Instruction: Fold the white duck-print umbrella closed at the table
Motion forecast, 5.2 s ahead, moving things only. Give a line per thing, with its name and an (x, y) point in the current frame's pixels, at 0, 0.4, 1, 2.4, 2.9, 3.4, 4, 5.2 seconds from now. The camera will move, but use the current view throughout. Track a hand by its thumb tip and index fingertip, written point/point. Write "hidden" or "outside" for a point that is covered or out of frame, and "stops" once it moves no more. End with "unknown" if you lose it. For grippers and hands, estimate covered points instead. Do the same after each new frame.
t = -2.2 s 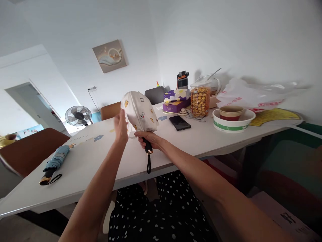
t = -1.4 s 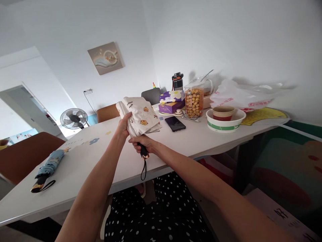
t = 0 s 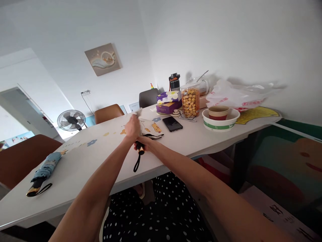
white duck-print umbrella: (144, 129) (137, 132) (138, 128) (134, 133) (124, 136) (124, 130) (123, 130) (128, 128)
left hand: (136, 120)/(137, 120) (120, 138)/(119, 136) (117, 133)/(116, 128) (119, 123)/(114, 119) (97, 122)/(103, 124) (103, 126)/(103, 127) (102, 131)/(103, 129) (118, 115)/(118, 114)

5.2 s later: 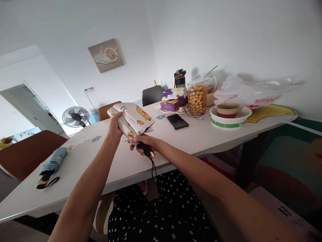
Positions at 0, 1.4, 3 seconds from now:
white duck-print umbrella: (133, 125) (144, 130) (142, 127)
left hand: (122, 112)/(123, 111) (146, 115)/(150, 113) (138, 119)/(139, 125)
right hand: (131, 141)/(133, 143) (133, 134)/(133, 138) (134, 133)/(137, 136)

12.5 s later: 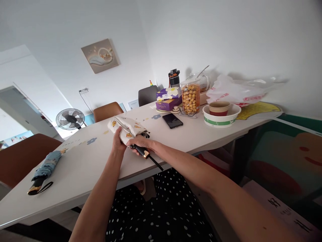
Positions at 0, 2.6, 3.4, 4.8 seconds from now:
white duck-print umbrella: (128, 132) (139, 128) (133, 131) (134, 130)
left hand: (122, 127)/(126, 124) (131, 122)/(132, 121) (122, 132)/(117, 130) (130, 131)/(132, 135)
right hand: (131, 142)/(130, 141) (135, 135)/(133, 137) (129, 139)/(131, 140) (128, 134)/(133, 138)

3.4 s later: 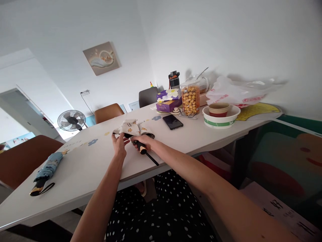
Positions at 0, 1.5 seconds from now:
left hand: (123, 133)/(118, 131) (131, 132)/(133, 136)

